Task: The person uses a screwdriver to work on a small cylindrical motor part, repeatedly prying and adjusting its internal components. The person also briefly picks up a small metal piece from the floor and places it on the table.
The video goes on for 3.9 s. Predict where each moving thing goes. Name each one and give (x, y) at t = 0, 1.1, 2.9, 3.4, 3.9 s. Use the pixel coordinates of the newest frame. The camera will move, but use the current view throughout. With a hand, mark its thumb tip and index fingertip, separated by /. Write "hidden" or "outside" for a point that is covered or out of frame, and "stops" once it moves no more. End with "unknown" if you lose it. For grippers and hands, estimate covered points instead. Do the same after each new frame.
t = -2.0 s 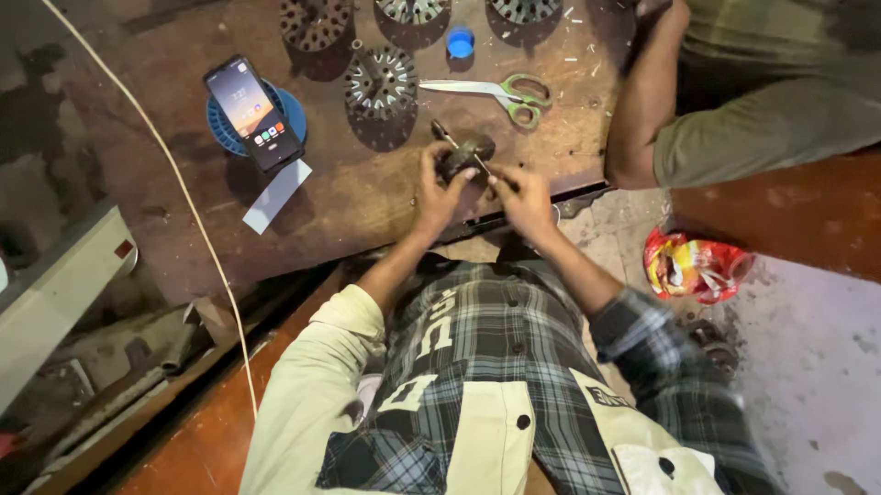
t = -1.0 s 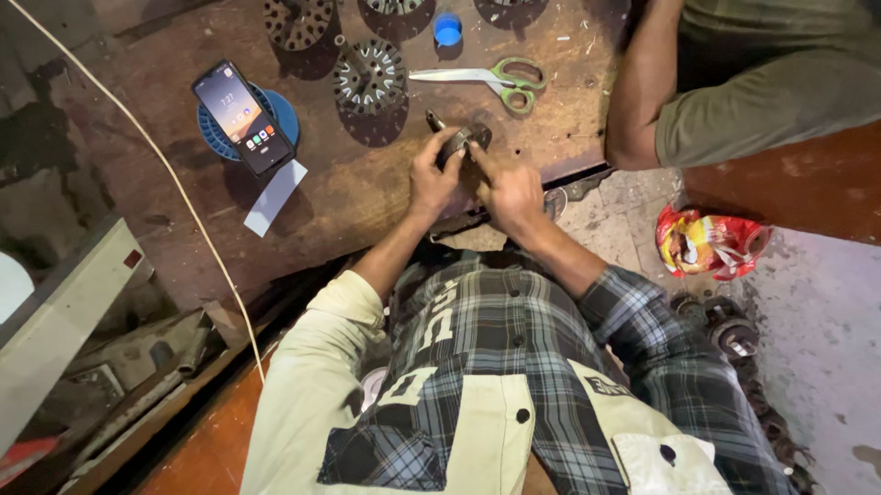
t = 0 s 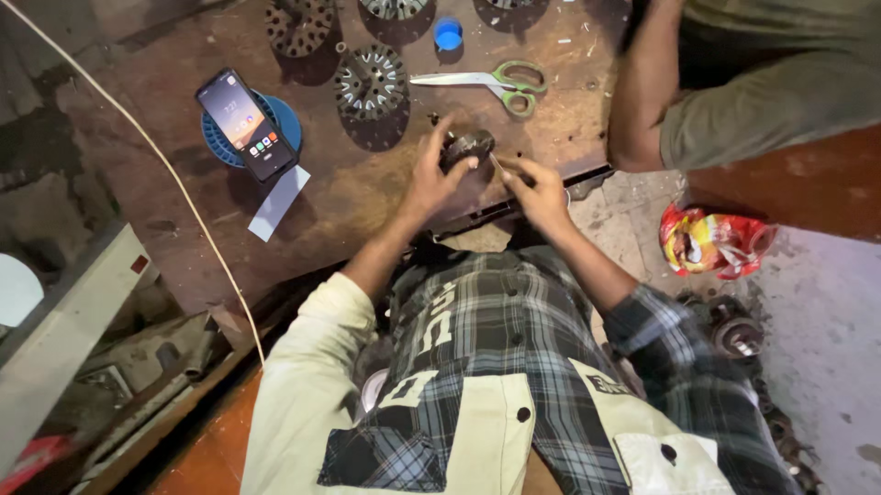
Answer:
small dark motor stator with shaft: (467, 148) (486, 103) hidden hidden hidden
small thin metal tool: (498, 165) (439, 232) hidden hidden hidden
left hand: (472, 162)/(450, 117) (537, 278)/(527, 278) (542, 364)/(544, 341) stops
right hand: (502, 174)/(499, 160) (445, 239)/(448, 235) unknown

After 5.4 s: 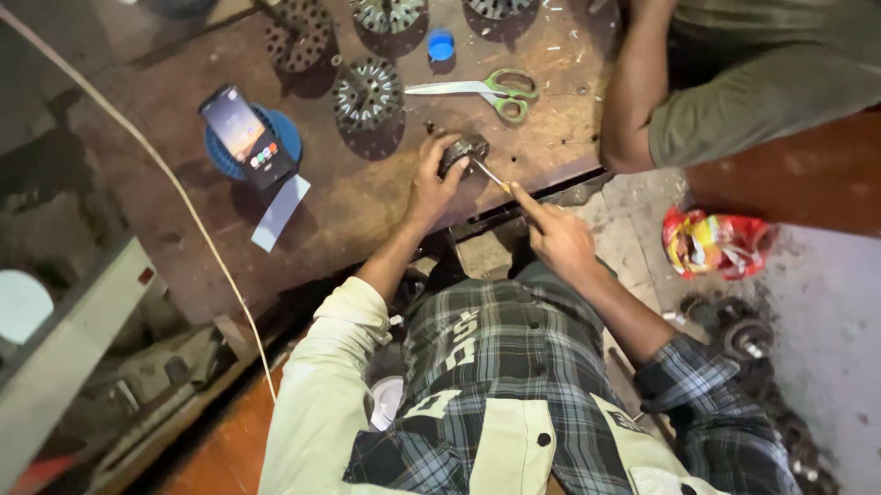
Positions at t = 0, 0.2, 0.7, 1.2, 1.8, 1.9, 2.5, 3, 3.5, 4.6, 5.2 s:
yellow screwdriver with green handle: (512, 193) (510, 189) (504, 195) (527, 204) (522, 195) (522, 184) (517, 189) (518, 195) (511, 185) (513, 195) (511, 174)
right hand: (534, 224)/(515, 184) (528, 221)/(511, 181) (518, 226)/(506, 187) (522, 225)/(506, 174) (519, 217)/(505, 165) (529, 207)/(506, 167) (528, 218)/(507, 171) (522, 212)/(505, 178) (522, 205)/(507, 174) (511, 198)/(499, 174) (535, 198)/(512, 168)

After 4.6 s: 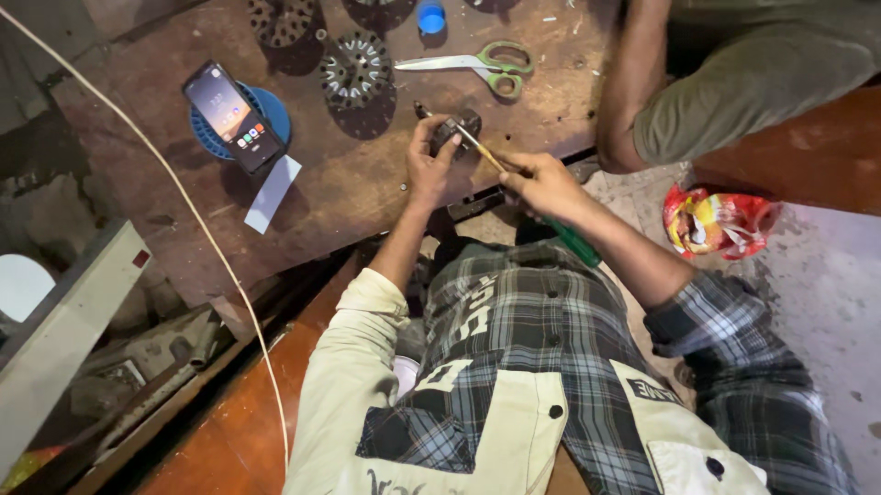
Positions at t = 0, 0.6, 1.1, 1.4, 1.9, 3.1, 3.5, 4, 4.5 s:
yellow screwdriver with green handle: (507, 175) (505, 153) (508, 171) (549, 207) (530, 191) (525, 185) (532, 180) (527, 191) (538, 197)
right hand: (505, 178)/(493, 153) (529, 178)/(506, 147) (509, 180)/(504, 177) (546, 217)/(534, 203) (547, 230)/(545, 194) (543, 230)/(537, 191) (546, 216)/(539, 179) (542, 227)/(538, 194) (552, 223)/(538, 197)

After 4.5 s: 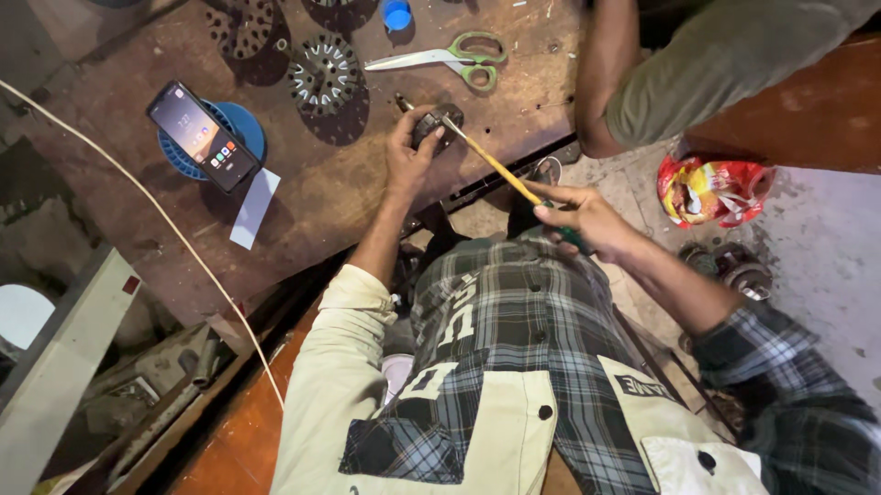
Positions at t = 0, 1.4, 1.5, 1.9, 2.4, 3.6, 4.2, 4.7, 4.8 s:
yellow screwdriver with green handle: (523, 190) (510, 169) (501, 180) (511, 201) (496, 196) (498, 199) (518, 201) (525, 232) (519, 232)
left hand: (440, 133)/(433, 112) (433, 143)/(424, 120) (432, 141)/(423, 118) (429, 138)/(423, 110) (425, 137)/(412, 118) (428, 142)/(416, 127) (428, 140)/(415, 124) (432, 143)/(409, 117) (432, 148)/(404, 119)
right hand: (539, 215)/(524, 189) (543, 208)/(518, 183) (543, 227)/(517, 185) (529, 239)/(523, 202) (510, 230)/(507, 195) (510, 235)/(502, 197) (537, 241)/(538, 211) (543, 260)/(539, 235) (535, 260)/(533, 235)

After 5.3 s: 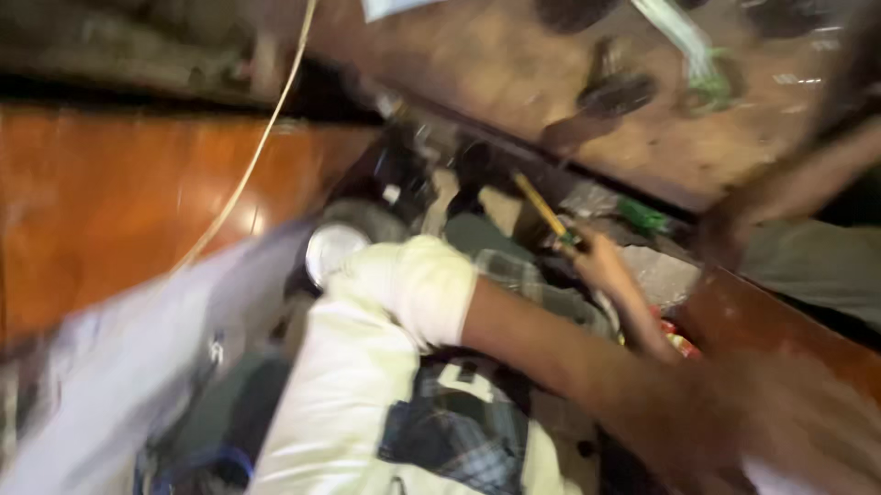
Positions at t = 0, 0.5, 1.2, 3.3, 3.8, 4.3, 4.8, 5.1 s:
yellow screwdriver with green handle: (553, 223) (518, 190) hidden (459, 162) hidden hidden hidden hidden
left hand: (687, 425)/(760, 386) outside/(677, 464) (459, 162)/(449, 159) (467, 185)/(464, 188) (513, 128)/(517, 145) (459, 97)/(453, 110) (479, 78)/(469, 87) (461, 88)/(453, 93)
right hand: (553, 247)/(560, 225) (515, 203)/(516, 204) (478, 152)/(473, 154) unknown

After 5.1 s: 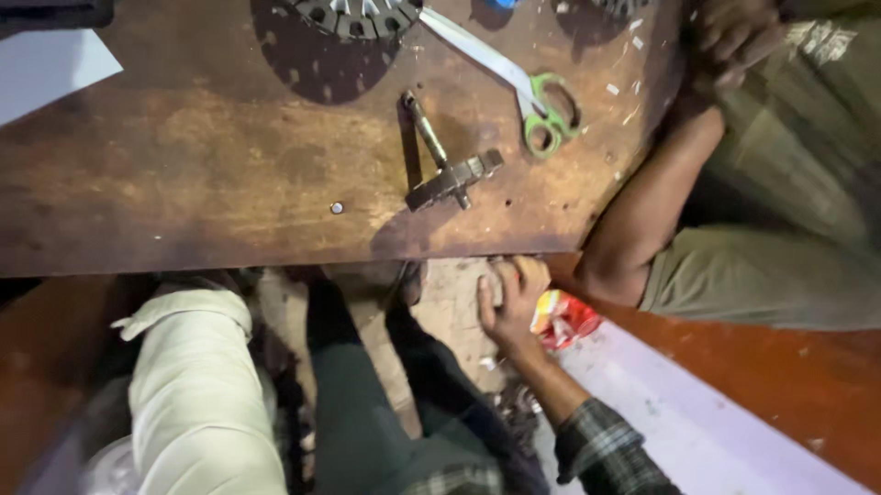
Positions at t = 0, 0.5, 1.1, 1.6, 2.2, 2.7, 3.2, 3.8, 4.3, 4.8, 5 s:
long yellow screwdriver with green handle: hidden hidden hidden hidden hidden hidden (172, 296) (490, 310) (643, 337) (612, 217) (613, 278)
wooden table drawer: (482, 264) (481, 285) (491, 277) (456, 260) stops
left hand: (220, 150)/(212, 158) (281, 214)/(271, 214) (417, 303)/(413, 292) (192, 213)/(179, 206) (184, 193)/(178, 195) (172, 181)/(167, 188) (196, 302)/(200, 307) (448, 402)/(432, 380) (525, 468)/(509, 453) (365, 249)/(346, 215) outside
right hand: (482, 279)/(493, 260) (490, 273)/(494, 296) (481, 315)/(502, 288) (478, 264)/(528, 217) (471, 274)/(533, 237) (460, 276)/(525, 239) (440, 272)/(484, 210) (498, 368)/(471, 348) (611, 374)/(588, 362) (543, 265)/(526, 252) (576, 296)/(560, 281)

